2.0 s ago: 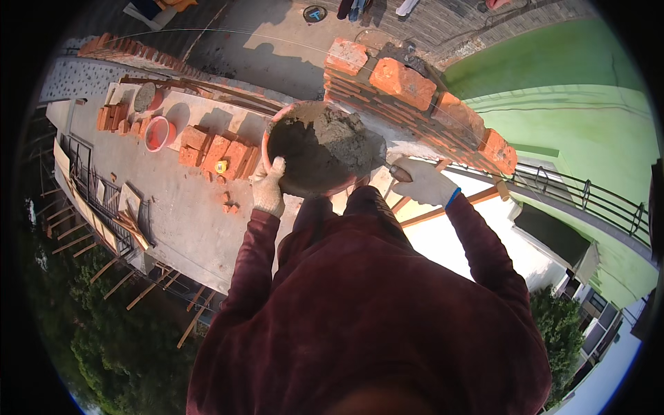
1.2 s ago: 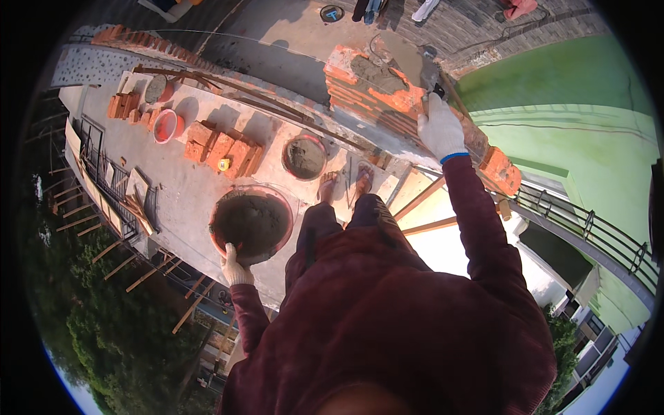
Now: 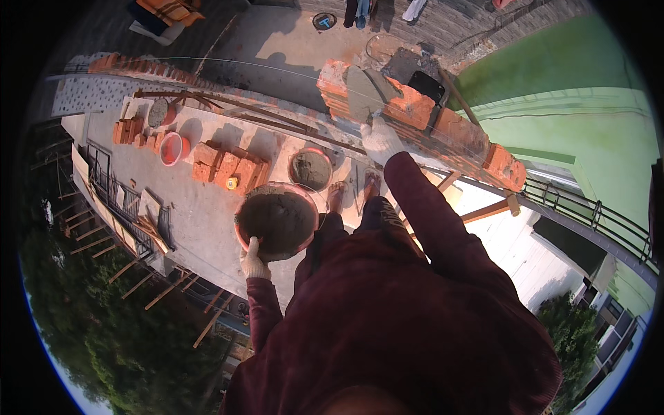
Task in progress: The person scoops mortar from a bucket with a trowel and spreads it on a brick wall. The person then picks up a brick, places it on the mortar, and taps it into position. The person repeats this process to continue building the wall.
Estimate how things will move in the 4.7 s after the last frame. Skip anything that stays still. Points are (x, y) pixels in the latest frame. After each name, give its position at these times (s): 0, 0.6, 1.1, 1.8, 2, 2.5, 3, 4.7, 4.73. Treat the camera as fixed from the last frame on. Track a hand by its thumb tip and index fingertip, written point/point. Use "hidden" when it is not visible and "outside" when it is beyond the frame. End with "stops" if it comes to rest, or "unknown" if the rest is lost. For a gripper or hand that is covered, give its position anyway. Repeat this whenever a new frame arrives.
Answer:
red plastic mortar bucket: (276, 222) (277, 214) (277, 225) (287, 216) (293, 213) (319, 183) (325, 170) (279, 184) (276, 185)
steel trowel with wooden handle: (364, 101) (391, 115) (386, 123) (383, 64) (397, 69) (377, 149) (345, 147) (458, 125) (456, 126)
left hand: (254, 239)/(251, 231) (256, 232)/(253, 224) (255, 241)/(252, 234) (266, 232)/(261, 224) (271, 229)/(267, 223) (288, 187)/(284, 194) (301, 158)/(292, 168) (246, 186)/(247, 187) (242, 188)/(243, 189)
right hand: (364, 126)/(374, 123) (395, 145)/(404, 145) (394, 146)/(401, 135) (409, 80)/(409, 77) (419, 84)/(417, 81) (429, 173)/(427, 158) (381, 176)/(380, 166) (472, 162)/(474, 150) (472, 162)/(475, 150)

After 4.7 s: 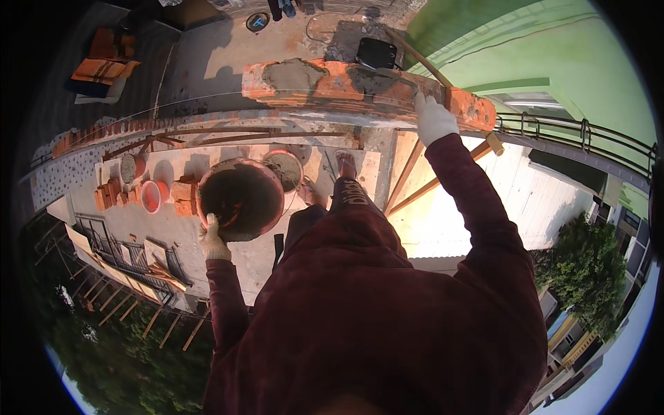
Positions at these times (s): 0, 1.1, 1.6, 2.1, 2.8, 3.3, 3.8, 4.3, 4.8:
red plastic mortar bucket: (241, 199) (232, 202) (232, 204) (230, 212) (245, 203) (256, 187) (251, 173) (227, 176) (229, 188)
steel trowel with wooden handle: (397, 80) (389, 106) (386, 97) (397, 111) (419, 55) (422, 57) (239, 135) (207, 132) (267, 146)
left hand: (211, 213)/(213, 213) (205, 218)/(206, 215) (205, 222)/(206, 218) (205, 231)/(204, 226) (219, 217)/(219, 218) (225, 200)/(225, 204) (213, 171)/(217, 174) (193, 168)/(196, 178) (195, 183)/(195, 192)
right hand: (427, 113)/(426, 99) (397, 126)/(397, 137) (400, 120)/(402, 126) (413, 140)/(420, 134) (450, 95)/(449, 80) (452, 64)/(449, 61) (290, 142)/(275, 120) (257, 142)/(248, 126) (296, 173)/(298, 160)

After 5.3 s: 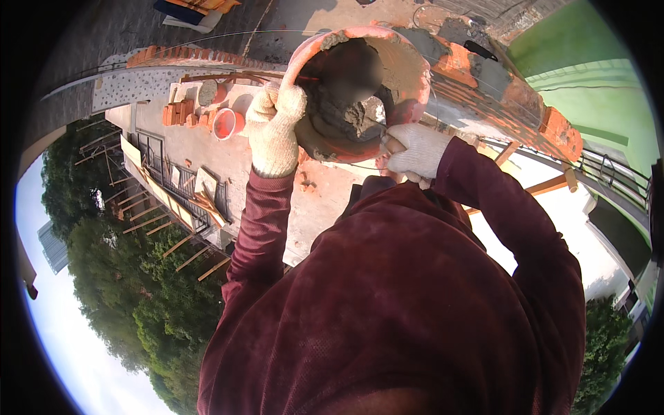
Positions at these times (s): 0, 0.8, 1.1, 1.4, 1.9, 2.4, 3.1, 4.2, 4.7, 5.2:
red plastic mortar bucket: (355, 93) (377, 111) (323, 120) (292, 135) (299, 145) (298, 147) (287, 153) (284, 139) (301, 157) (314, 140)
steel trowel with wooden handle: (365, 119) (505, 129) (570, 128) (570, 130) (545, 139) (550, 141) (520, 148) (519, 140) (567, 105) (570, 89)
left hand: (294, 92)/(291, 99) (325, 96)/(326, 105) (279, 116)/(282, 116) (250, 136)/(251, 138) (263, 145)/(265, 146) (262, 150)/(264, 149) (251, 157)/(255, 158) (250, 142)/(253, 139) (267, 156)/(269, 157) (270, 143)/(273, 152)
right hand: (388, 166)/(396, 159) (526, 190)/(513, 175) (575, 173)/(575, 158) (564, 176)/(568, 168) (545, 161)/(533, 163) (550, 162)/(543, 170) (515, 162)/(502, 158) (516, 152)/(507, 143) (580, 139)/(583, 134) (602, 135)/(596, 118)

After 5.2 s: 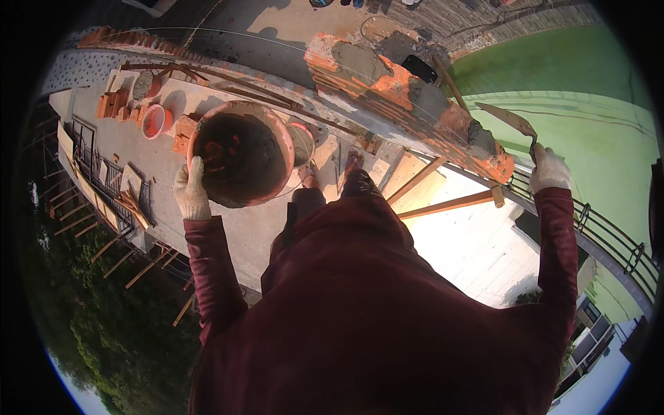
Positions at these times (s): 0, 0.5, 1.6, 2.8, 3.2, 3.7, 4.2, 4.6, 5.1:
red plastic mortar bucket: (241, 155) (236, 135) (196, 159) (164, 195) (141, 223) (167, 178) (231, 167) (222, 200) (230, 192)
steel trowel with wooden handle: (513, 122) (233, 102) (169, 141) (214, 162) (204, 201) (193, 198) (321, 105) (355, 56) (379, 63)
left hand: (196, 157)/(199, 166) (191, 124)/(195, 127) (146, 151)/(156, 147) (133, 173)/(133, 172) (94, 228)/(93, 223) (133, 214)/(141, 215) (186, 188)/(196, 192) (184, 220)/(193, 221) (190, 216)/(201, 220)
right hand: (537, 168)/(534, 152) (282, 109)/(266, 94) (223, 142)/(209, 129) (265, 164)/(248, 165) (238, 204)/(234, 204) (228, 207)/(231, 214) (365, 127)/(366, 138) (371, 84)/(380, 69) (408, 82)/(409, 92)

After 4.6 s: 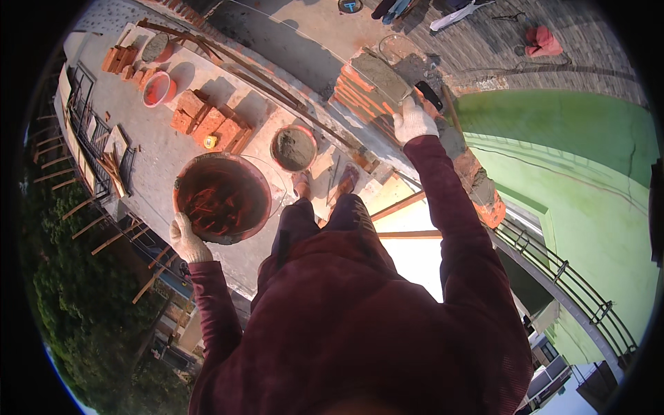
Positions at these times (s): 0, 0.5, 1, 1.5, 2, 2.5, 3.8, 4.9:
red plastic mortar bucket: (222, 198) (233, 192) (238, 199) (240, 203) (239, 191) (241, 172) (218, 153) (194, 194)
steel trowel with wooden handle: (390, 81) (414, 96) (389, 78) (408, 91) (409, 92) (465, 98) (236, 115) (217, 200)
left hand: (178, 213)/(187, 215) (186, 210)/(196, 216) (193, 214)/(201, 225) (191, 218)/(199, 220) (188, 205)/(195, 211) (184, 180)/(190, 183) (157, 140)/(167, 140) (127, 202)/(130, 208)
right hand: (399, 113)/(411, 100) (438, 122)/(434, 130) (407, 96)/(408, 99) (435, 106)/(439, 118) (433, 107)/(438, 117) (478, 152)/(483, 142) (298, 135)/(290, 118) (263, 233)/(259, 229)

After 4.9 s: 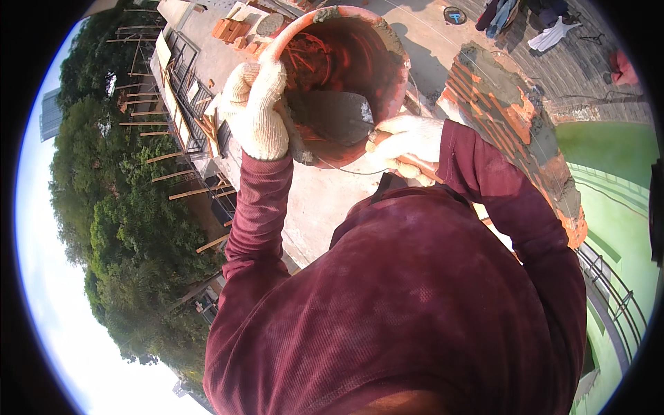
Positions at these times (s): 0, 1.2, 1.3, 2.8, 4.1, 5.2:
red plastic mortar bucket: (334, 85) (371, 134) (370, 138) hidden hidden (365, 42)
steel trowel with wooden handle: (340, 117) (512, 80) (504, 75) (414, 126) (403, 147) (481, 124)
left hand: (271, 73)/(270, 81) (300, 182)/(303, 190) (301, 184)/(303, 192) (344, 69)/(350, 70) (354, 143)/(360, 148) (365, 182)/(366, 184)
right hand: (377, 153)/(371, 155) (516, 106)/(515, 103) (517, 107)/(515, 105) (426, 145)/(430, 135) (403, 165)/(406, 162) (508, 165)/(507, 160)

